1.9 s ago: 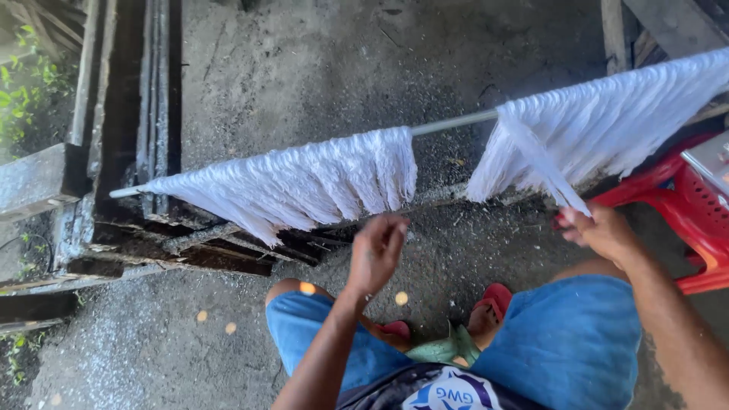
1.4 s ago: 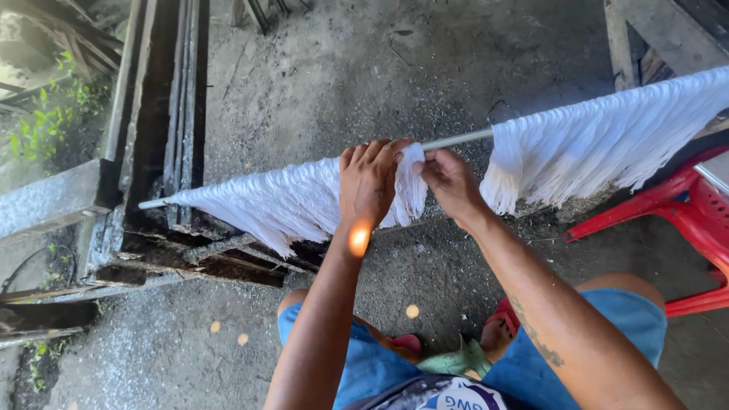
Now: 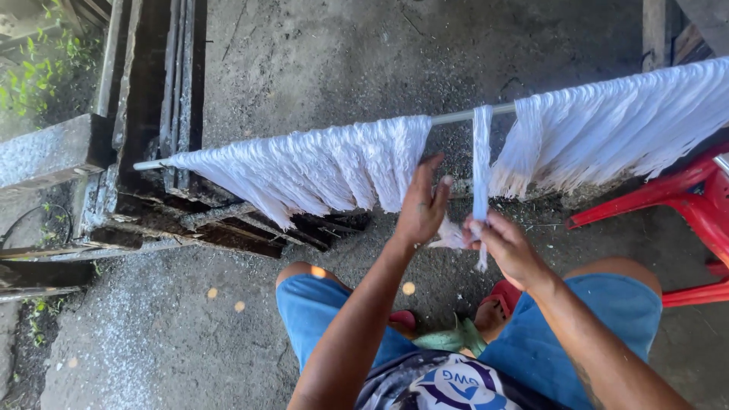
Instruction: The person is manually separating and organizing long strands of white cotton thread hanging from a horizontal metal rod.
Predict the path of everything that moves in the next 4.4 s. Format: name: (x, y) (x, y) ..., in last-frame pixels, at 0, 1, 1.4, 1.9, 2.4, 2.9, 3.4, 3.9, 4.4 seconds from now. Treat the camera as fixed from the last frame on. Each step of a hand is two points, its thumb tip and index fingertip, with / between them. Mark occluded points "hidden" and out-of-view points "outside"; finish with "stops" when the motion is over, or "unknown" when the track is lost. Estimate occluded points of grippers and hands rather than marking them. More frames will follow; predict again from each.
white cotton thread bundle: (481, 182) (478, 183) (475, 181) (468, 179) (461, 174) (465, 179) (455, 178) (453, 178) (446, 179)
left hand: (449, 181)/(443, 158) (465, 196)/(463, 195) (458, 188)/(469, 183) (472, 198)/(479, 204) (445, 186)/(454, 185) (452, 210)/(457, 240) (453, 217)/(455, 225) (456, 220)/(453, 219) (439, 225)/(442, 231)
right hand: (475, 224)/(466, 221) (496, 185)/(492, 190) (493, 198)/(484, 200) (480, 191)/(483, 191) (491, 214)/(497, 219) (476, 220)/(476, 223) (495, 217)/(496, 220) (465, 204)/(466, 201) (478, 208)/(469, 207)

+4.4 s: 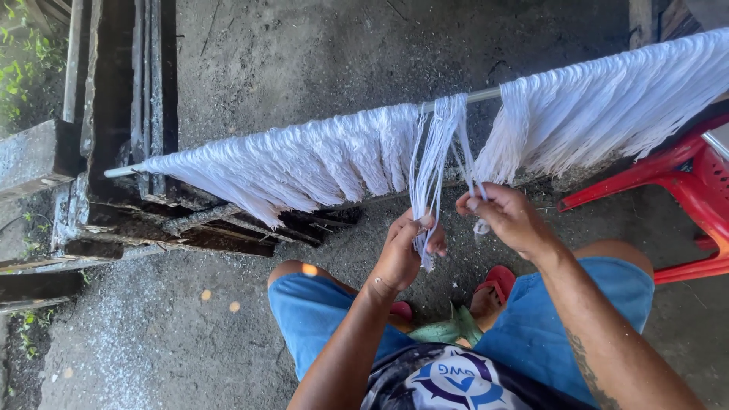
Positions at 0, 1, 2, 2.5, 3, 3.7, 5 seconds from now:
left hand: (429, 220)/(433, 225) (435, 193)/(440, 202) (448, 224)/(451, 230) (429, 195)/(430, 198) (398, 176)/(404, 177) (408, 205)/(420, 211) (426, 216)/(435, 219)
right hand: (469, 199)/(460, 198) (481, 184)/(479, 184) (447, 197)/(438, 202) (455, 189)/(455, 181) (485, 173)/(486, 177) (466, 164)/(468, 170) (422, 193)/(420, 196)

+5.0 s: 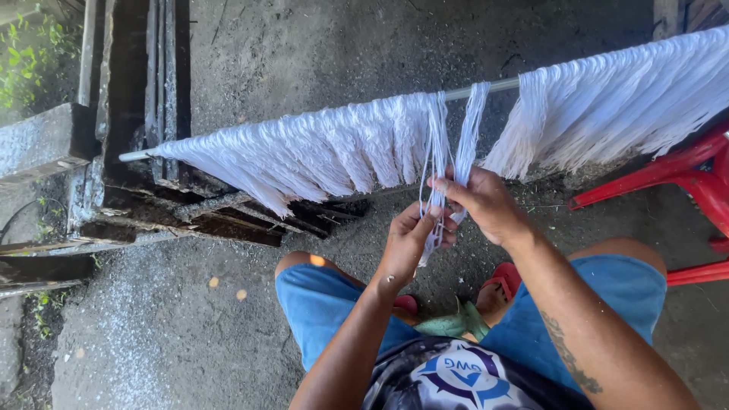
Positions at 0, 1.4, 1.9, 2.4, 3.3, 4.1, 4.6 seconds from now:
white cotton thread bundle: (453, 165) (465, 164) (463, 172) (462, 169) (470, 164) (467, 156) (485, 163)
left hand: (437, 209)/(446, 213) (417, 197)/(416, 196) (440, 211)/(437, 213) (439, 215)/(432, 213) (423, 215)/(423, 217) (428, 228)/(437, 238) (435, 227)/(456, 237)
right hand: (434, 185)/(432, 189) (469, 181)/(465, 181) (444, 198)/(443, 195) (444, 205)/(442, 206) (463, 196)/(468, 199) (468, 186)/(459, 191) (482, 195)/(472, 199)

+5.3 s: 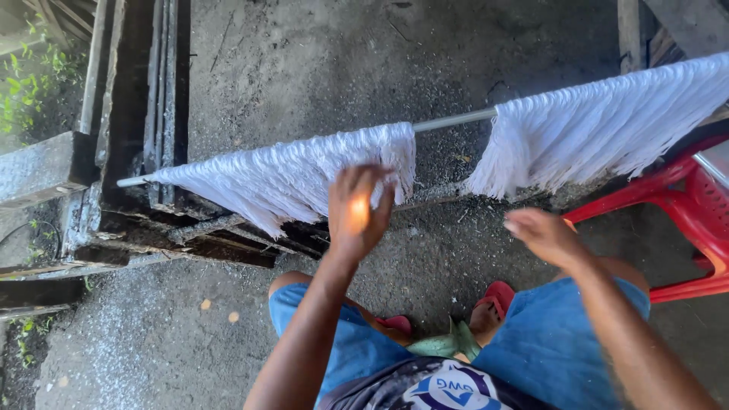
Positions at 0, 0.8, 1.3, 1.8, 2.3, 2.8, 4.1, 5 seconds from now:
white cotton thread bundle: (401, 159) (431, 159) (460, 170) (465, 192) (463, 191) (463, 180) (455, 192) (461, 185)
left hand: (391, 183)/(394, 174) (404, 145)/(389, 127) (402, 146)/(394, 120) (432, 193)/(436, 180) (456, 176)/(460, 175) (407, 167)/(408, 167) (465, 219)/(460, 220) (441, 228)/(439, 226)
right hand: (513, 229)/(509, 216) (420, 143)/(424, 142) (456, 188)/(443, 194) (457, 237)/(447, 243) (468, 230)/(440, 238) (483, 152)/(480, 145) (457, 236)/(462, 227) (488, 216)/(484, 211)

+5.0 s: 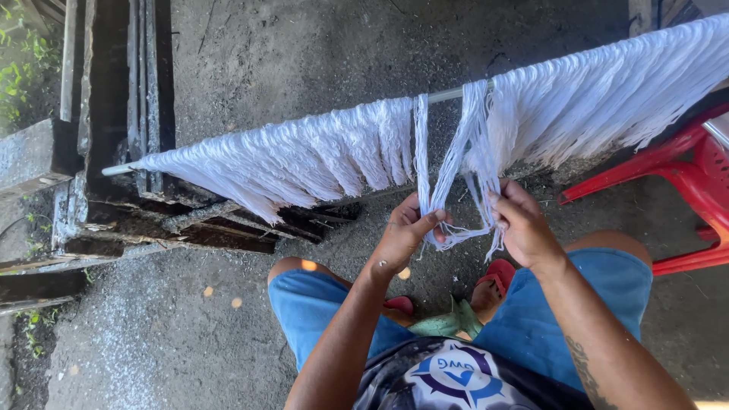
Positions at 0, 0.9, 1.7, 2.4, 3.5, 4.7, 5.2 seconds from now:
white cotton thread bundle: (465, 165) (452, 168) (449, 172) (450, 169) (472, 157) (467, 170) (450, 162)
left hand: (444, 211)/(442, 209) (446, 215)/(448, 218) (433, 225)/(432, 220) (439, 223)/(439, 233) (428, 212)/(432, 212) (458, 153)/(433, 117) (468, 171)/(464, 180)
right hand: (492, 197)/(488, 192) (461, 196)/(458, 206) (437, 204)/(438, 204) (447, 183)/(449, 191) (480, 192)/(476, 190) (468, 218)/(462, 227) (477, 232)/(475, 220)

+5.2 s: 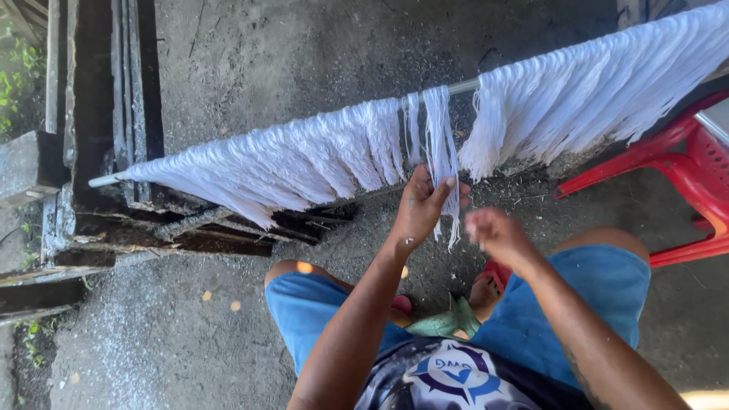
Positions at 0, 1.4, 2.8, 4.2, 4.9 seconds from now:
white cotton thread bundle: (442, 162) (438, 169) (426, 163) (456, 156) (496, 153)
left hand: (460, 171)/(456, 179) (454, 209)/(447, 212) (426, 217)/(425, 225) (407, 195)/(416, 196) (400, 168)/(391, 151)
right hand: (472, 230)/(470, 218) (456, 199)/(455, 198) (469, 176)/(471, 186) (462, 181)/(462, 188) (506, 214)/(501, 206)

